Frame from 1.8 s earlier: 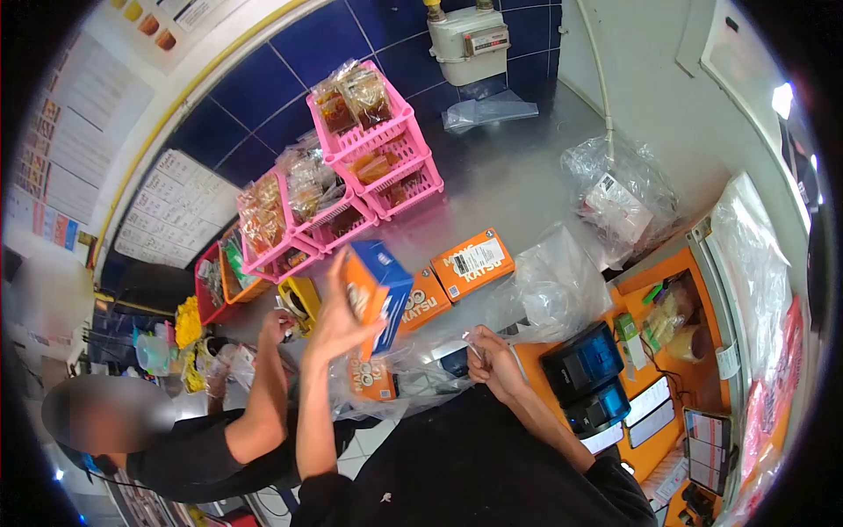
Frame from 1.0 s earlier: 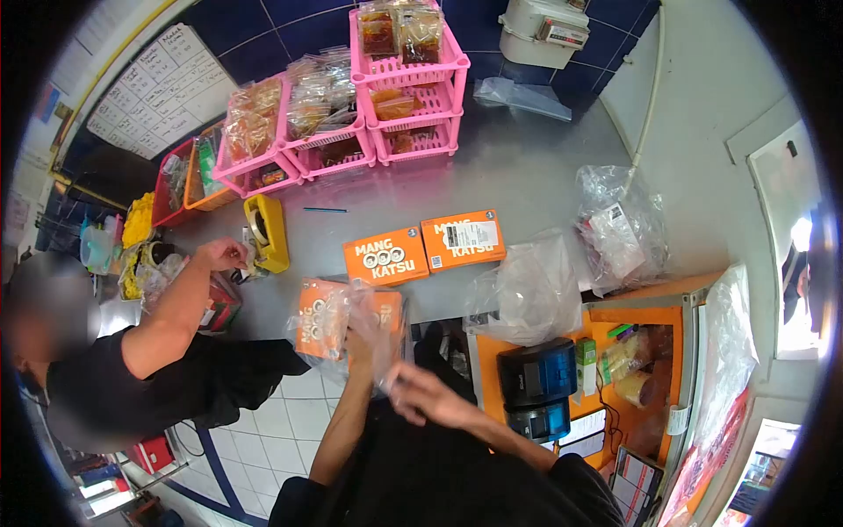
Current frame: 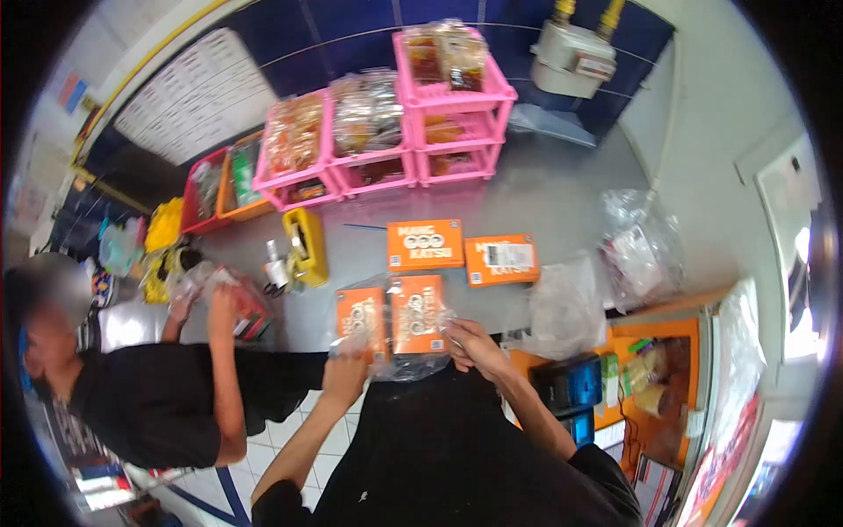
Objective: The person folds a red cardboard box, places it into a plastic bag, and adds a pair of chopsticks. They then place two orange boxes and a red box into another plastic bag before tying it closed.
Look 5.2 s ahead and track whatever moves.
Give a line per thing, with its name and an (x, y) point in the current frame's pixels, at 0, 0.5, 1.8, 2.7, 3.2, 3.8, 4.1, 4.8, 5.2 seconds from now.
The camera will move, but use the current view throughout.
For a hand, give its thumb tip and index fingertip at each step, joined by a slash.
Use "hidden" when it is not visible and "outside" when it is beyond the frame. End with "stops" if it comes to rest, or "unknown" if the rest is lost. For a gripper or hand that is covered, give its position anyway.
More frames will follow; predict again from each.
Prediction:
orange Mang Katsu box: (425, 244) (425, 244) (402, 222) (415, 322) stops
orange box with white label: (502, 260) (502, 260) (502, 260) (502, 260) (502, 259) (480, 260) (478, 261) (491, 217) (402, 371)
clear plastic bag: (395, 327) (391, 324) (414, 334) (420, 317) (406, 321) (414, 332) (412, 330) (412, 328) (377, 327)
left hand: (364, 370)/(366, 355) (431, 335)/(431, 322) (425, 240)/(397, 163) (407, 331)/(391, 327) (502, 283)/(516, 232) (463, 270)/(513, 258) (465, 275)/(499, 258) (488, 245)/(482, 188) (419, 377)/(384, 316)
right hand: (446, 324)/(444, 335) (455, 319)/(448, 318) (479, 305)/(473, 312) (439, 337)/(424, 338) (436, 368)/(431, 370) (436, 364)/(434, 366) (431, 363)/(426, 365) (477, 317)/(475, 326) (459, 316)/(448, 317)

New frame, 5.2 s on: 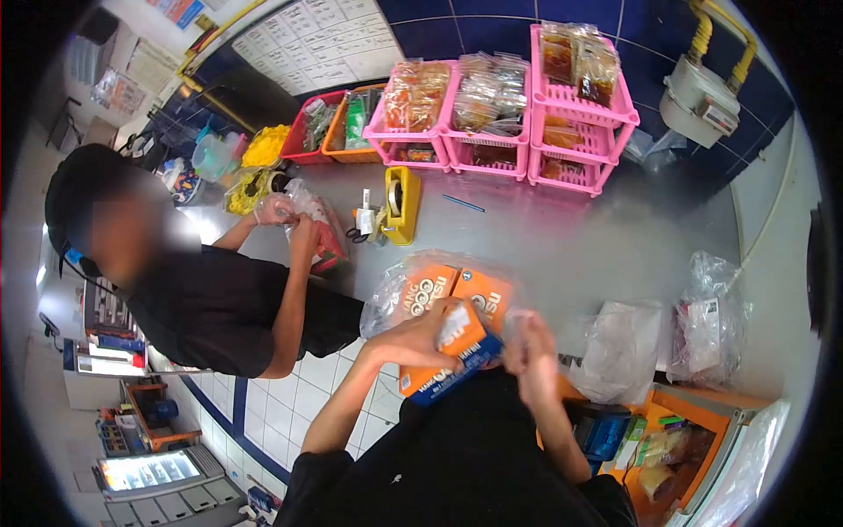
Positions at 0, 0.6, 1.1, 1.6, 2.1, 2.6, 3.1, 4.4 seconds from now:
orange box with white label: (448, 353) (424, 288) (417, 294) stops
clear plastic bag: (441, 303) (442, 311) (439, 323) (436, 321) (446, 305) (448, 301) (446, 294) (436, 282)
left hand: (461, 365)/(452, 295) (435, 289)/(406, 261) (393, 384)/(373, 385) (407, 398)/(392, 399) (378, 301)/(385, 290) (376, 252)/(388, 267) (334, 237)/(348, 240) (307, 201)/(302, 205)
right hand: (521, 321)/(511, 318) (493, 337)/(487, 331) (473, 354)/(475, 357) (555, 317)/(544, 333) (496, 314)/(502, 318) (505, 344)/(510, 343) (503, 317)/(506, 296) (335, 289)/(340, 285)

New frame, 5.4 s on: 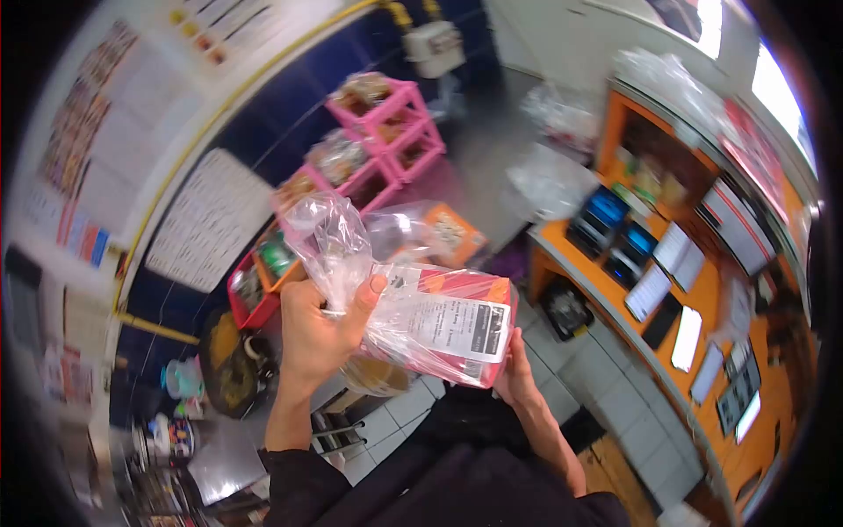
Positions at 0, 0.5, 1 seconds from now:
red box in a tied plastic bag: (432, 320) (629, 274) (715, 203)
left hand: (381, 277)/(371, 285) (652, 206)/(632, 217) (748, 128)/(725, 127)
right hand: (516, 326)/(477, 314) (671, 329)/(643, 297) (746, 256)/(723, 231)

